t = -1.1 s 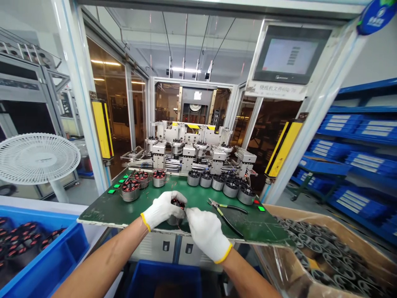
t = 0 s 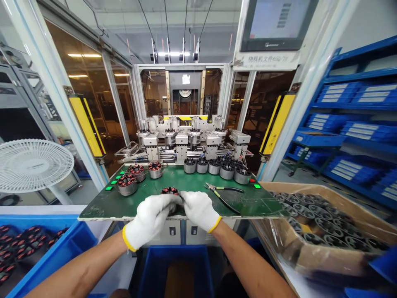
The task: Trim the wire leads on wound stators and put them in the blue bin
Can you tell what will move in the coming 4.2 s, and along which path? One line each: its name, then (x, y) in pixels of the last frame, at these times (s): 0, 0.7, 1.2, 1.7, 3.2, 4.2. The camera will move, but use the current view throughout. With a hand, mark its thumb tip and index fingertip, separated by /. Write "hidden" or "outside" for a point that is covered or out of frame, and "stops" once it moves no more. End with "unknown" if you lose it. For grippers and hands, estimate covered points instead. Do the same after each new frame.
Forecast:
left hand: (168, 204)/(179, 202) (172, 202)/(176, 199) (173, 205)/(179, 201) (178, 199)/(178, 198) (177, 204)/(175, 188) (176, 206)/(174, 188)
right hand: (186, 200)/(183, 197) (184, 216)/(183, 214) (187, 188)/(180, 177) (178, 223)/(179, 223) (180, 198)/(180, 206) (181, 212)/(177, 201)

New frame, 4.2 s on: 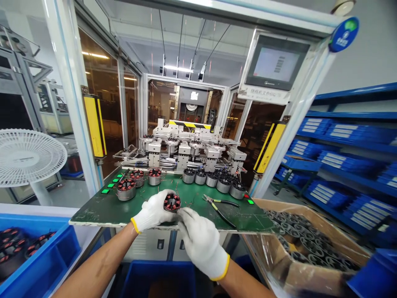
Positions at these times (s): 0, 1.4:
right hand: (185, 221)/(180, 209) (218, 217)/(219, 198)

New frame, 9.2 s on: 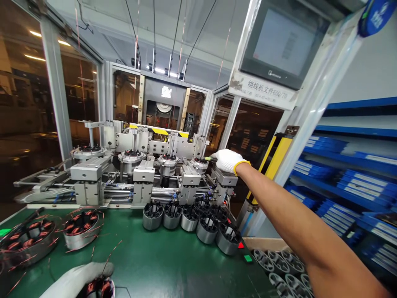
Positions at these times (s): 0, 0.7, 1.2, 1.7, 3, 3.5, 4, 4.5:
green-and-black wire cutters: (214, 159) (196, 212) (160, 275) stops
right hand: (218, 162)/(211, 158) (202, 222)/(203, 210) (249, 273)/(247, 248) (240, 263)/(241, 235) (241, 262)/(241, 237) (241, 261)/(241, 236) (252, 253)/(255, 236) (265, 260)/(274, 246)

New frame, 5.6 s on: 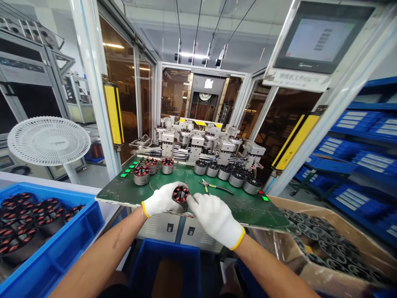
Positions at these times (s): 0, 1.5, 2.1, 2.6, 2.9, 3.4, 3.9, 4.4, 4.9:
left hand: (182, 210)/(187, 190) (184, 210)/(186, 180) (183, 207)/(187, 189) (184, 206)/(184, 188) (183, 207)/(188, 189) (184, 201)/(189, 190) (183, 201)/(189, 191) (180, 207)/(189, 203) (183, 205)/(189, 203)
right hand: (197, 205)/(193, 201) (227, 210)/(221, 207) (200, 205)/(196, 203) (190, 201)/(182, 189) (192, 203)/(197, 207) (190, 198)/(193, 201) (194, 208)/(194, 205) (185, 216)/(184, 220) (199, 205)/(195, 199)

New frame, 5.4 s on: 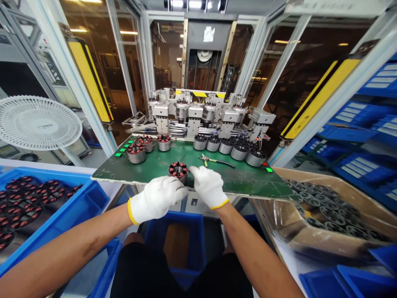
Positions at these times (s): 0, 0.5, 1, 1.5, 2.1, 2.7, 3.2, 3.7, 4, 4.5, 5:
left hand: (177, 196)/(184, 194) (185, 166)/(188, 168) (193, 164)/(195, 162) (182, 185)/(188, 177) (187, 175)/(186, 175) (188, 177)/(187, 176) (187, 181)/(187, 174) (181, 185)/(184, 159) (180, 181)/(184, 162) (182, 183)/(185, 163) (182, 184)/(186, 163)
right hand: (196, 176)/(191, 171) (196, 184)/(194, 185) (191, 192)/(189, 191) (190, 186)/(190, 183) (192, 192)/(190, 192) (192, 187)/(193, 194) (199, 179)/(194, 177) (182, 224)/(175, 206) (184, 180)/(186, 166) (190, 174)/(184, 186) (187, 170)/(192, 178)

